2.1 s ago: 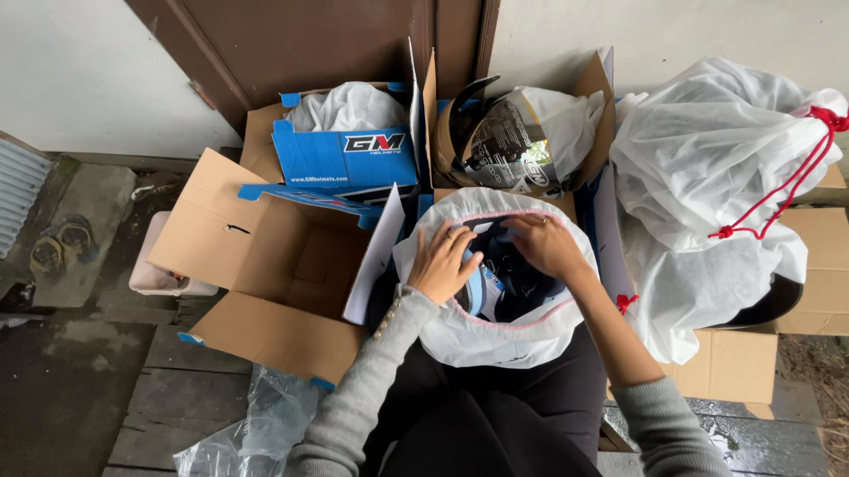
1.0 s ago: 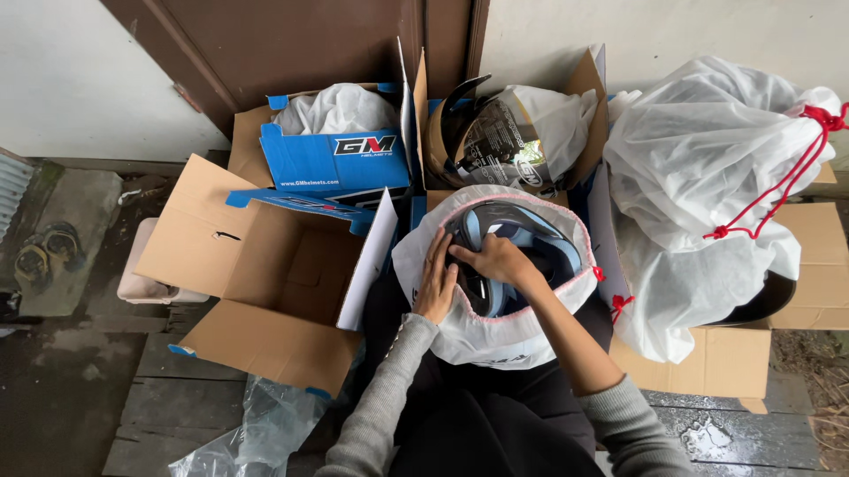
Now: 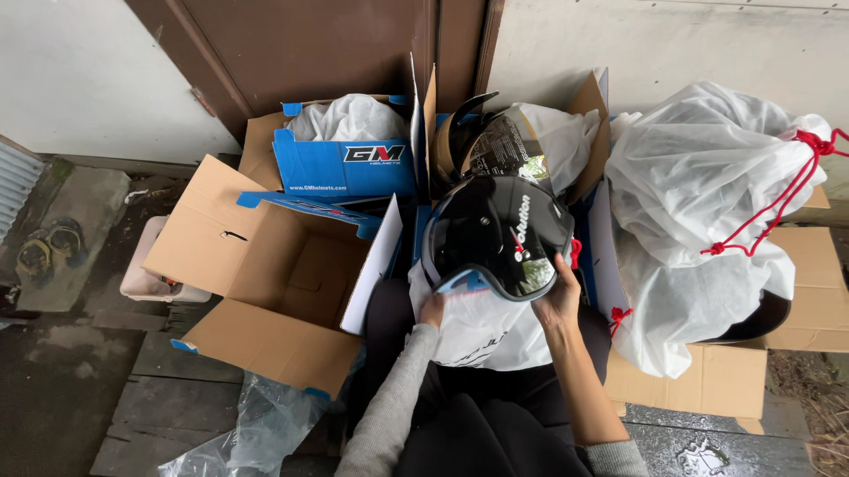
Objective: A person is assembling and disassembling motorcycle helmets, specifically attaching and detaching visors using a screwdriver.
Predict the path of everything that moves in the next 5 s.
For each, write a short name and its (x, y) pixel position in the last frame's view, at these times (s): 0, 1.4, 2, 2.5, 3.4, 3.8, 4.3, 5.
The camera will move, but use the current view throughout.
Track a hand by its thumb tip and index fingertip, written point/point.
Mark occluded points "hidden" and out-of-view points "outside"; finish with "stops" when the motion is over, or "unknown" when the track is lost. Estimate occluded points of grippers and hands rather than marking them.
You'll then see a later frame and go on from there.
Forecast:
glossy black motorcycle helmet: (497, 238) (482, 259) (481, 267) stops
yellow-handled screwdriver: hidden hidden hidden hidden (553, 280) (616, 223) (500, 209) (488, 215)
small metal visor screw: (486, 221) (486, 221) (486, 221) (486, 221) (486, 221) (486, 221) (486, 221) (471, 241)
left hand: (448, 307)/(446, 294) (395, 229)/(411, 222) (494, 278)/(448, 235) (491, 282)/(450, 228) (499, 281)/(459, 225) stops
right hand: (560, 252)/(545, 244) (543, 284)/(518, 275) (491, 336)/(484, 315) (526, 256)/(534, 251) (542, 284)/(561, 276) (612, 225)/(633, 213) (505, 207)/(511, 175) (482, 221)/(483, 194)

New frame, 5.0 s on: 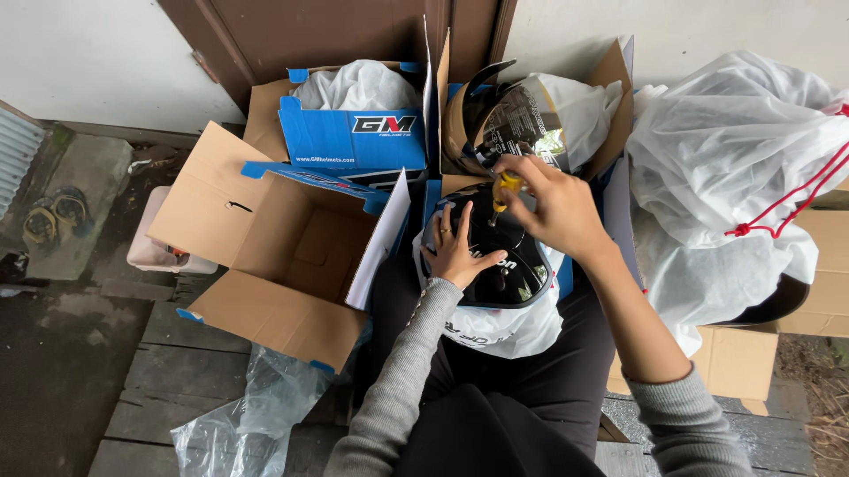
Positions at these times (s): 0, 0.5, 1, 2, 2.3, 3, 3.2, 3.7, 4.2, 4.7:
right hand: (498, 201)/(500, 172) (488, 183)/(511, 173) (500, 190)/(508, 185) (500, 202)/(499, 194) (492, 197)/(499, 186) (484, 208)/(495, 189) (486, 187)/(512, 180) (494, 187)/(518, 172) stops

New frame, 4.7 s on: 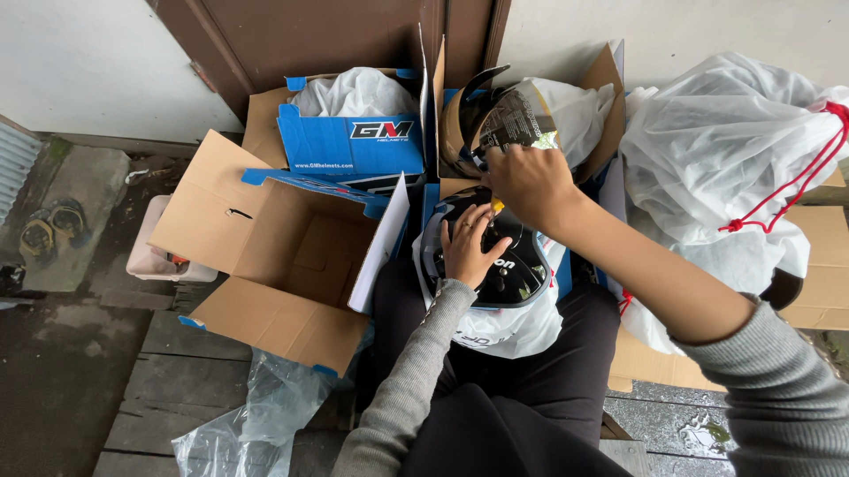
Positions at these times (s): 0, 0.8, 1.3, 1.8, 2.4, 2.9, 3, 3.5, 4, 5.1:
yellow-handled screwdriver: (497, 204) (496, 200) (499, 193) (499, 193) (497, 199) (499, 203) (497, 202) (495, 203) (491, 193) (491, 184)
left hand: (517, 243)/(498, 214) (516, 245)/(502, 212) (516, 245)/(502, 215) (516, 244)/(503, 216) (516, 244)/(504, 218) (517, 244)/(504, 219) (517, 243)/(504, 219) (517, 243)/(503, 218) (498, 218)/(497, 214) (501, 219)/(489, 217)
right hand: (491, 192)/(508, 177) (486, 202)/(489, 170) (497, 201)/(497, 177) (489, 189)/(500, 167) (484, 189)/(511, 171) (494, 188)/(508, 179) (494, 198)/(500, 185) (486, 197)/(488, 185) (494, 196)/(490, 172) (484, 189)/(483, 159)

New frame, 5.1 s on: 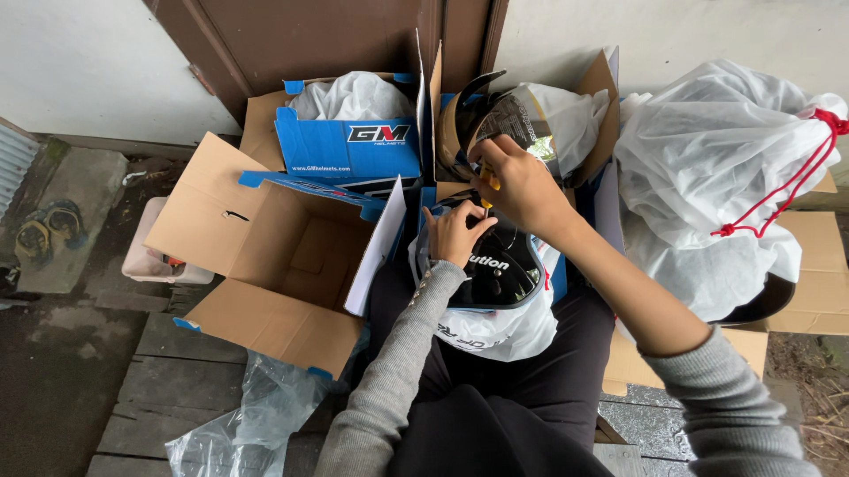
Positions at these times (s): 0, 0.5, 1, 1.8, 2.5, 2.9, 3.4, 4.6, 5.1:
yellow-handled screwdriver: (488, 188) (518, 192) (567, 314) (560, 274) hidden hidden hidden hidden hidden
tinted visor with printed film: (512, 122) (512, 122) (512, 122) (512, 122) (512, 122) (497, 111) (515, 109) (553, 248) (538, 240)
left hand: (498, 223)/(486, 221) (493, 230)/(493, 225) (492, 226)/(483, 223) (510, 251)/(462, 212) (507, 254)/(458, 211) (510, 254)/(461, 209) (509, 256)/(458, 210) (504, 265)/(449, 224) (510, 267)/(452, 226)
right hand: (482, 193)/(480, 163) (524, 204)/(520, 172) (507, 281)/(500, 249) (573, 244)/(579, 233) (546, 229)/(556, 237) (537, 126)/(552, 114) (569, 132)/(558, 136) (561, 205)/(575, 231) (527, 213)/(549, 230)

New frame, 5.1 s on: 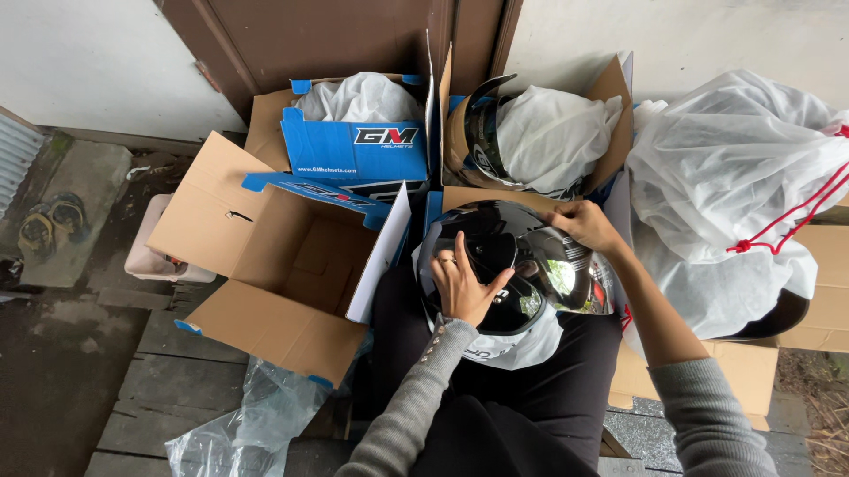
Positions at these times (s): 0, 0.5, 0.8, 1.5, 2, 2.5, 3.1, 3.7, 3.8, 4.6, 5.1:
yellow-handled screwdriver: hidden hidden hidden hidden hidden hidden hidden (556, 301) (567, 302) (507, 214) (486, 217)
tinted visor with printed film: (557, 258) (551, 253) (545, 250) (539, 249) (538, 249) (542, 246) (547, 248) (545, 247) (543, 247) (550, 271) (566, 243)
left hand: (518, 275)/(460, 232) (521, 276)/(459, 233) (515, 272)/(456, 235) (511, 272)/(452, 233) (505, 269)/(449, 232) (503, 271)/(449, 235) (505, 271)/(450, 233) (503, 266)/(449, 227) (502, 266)/(448, 227) (519, 269)/(463, 229) (519, 268)/(463, 227)
right hand: (537, 220)/(559, 238) (520, 217)/(543, 233) (524, 202)/(528, 211) (547, 201)/(541, 224) (568, 253)/(549, 254) (544, 240)/(530, 248) (537, 271)/(541, 276) (563, 299)/(583, 297) (575, 306)/(591, 301) (511, 218)/(511, 187) (480, 228)/(475, 202)

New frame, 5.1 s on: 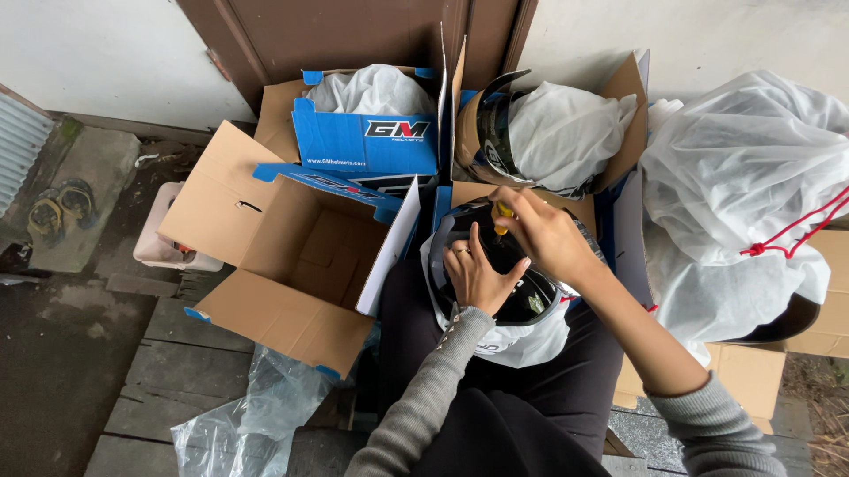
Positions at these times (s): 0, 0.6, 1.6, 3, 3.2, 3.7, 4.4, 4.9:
yellow-handled screwdriver: (503, 217) (522, 206) hidden (582, 239) (592, 240) (519, 219) (502, 224) (491, 224)
tinted visor with printed film: (581, 245) (561, 267) (573, 253) (572, 232) (567, 271) (587, 261) (572, 274) (575, 272)
left hand: (531, 269)/(475, 226) (528, 266)/(479, 225) (514, 268)/(481, 228) (524, 262)/(493, 223) (525, 262)/(493, 224) stops
right hand: (496, 229)/(492, 202) (530, 201)/(533, 184) (496, 261)/(492, 247) (505, 252)/(507, 249) (502, 233)/(515, 230) (540, 197)/(523, 211) (503, 238)/(505, 219) (488, 230)/(491, 226)

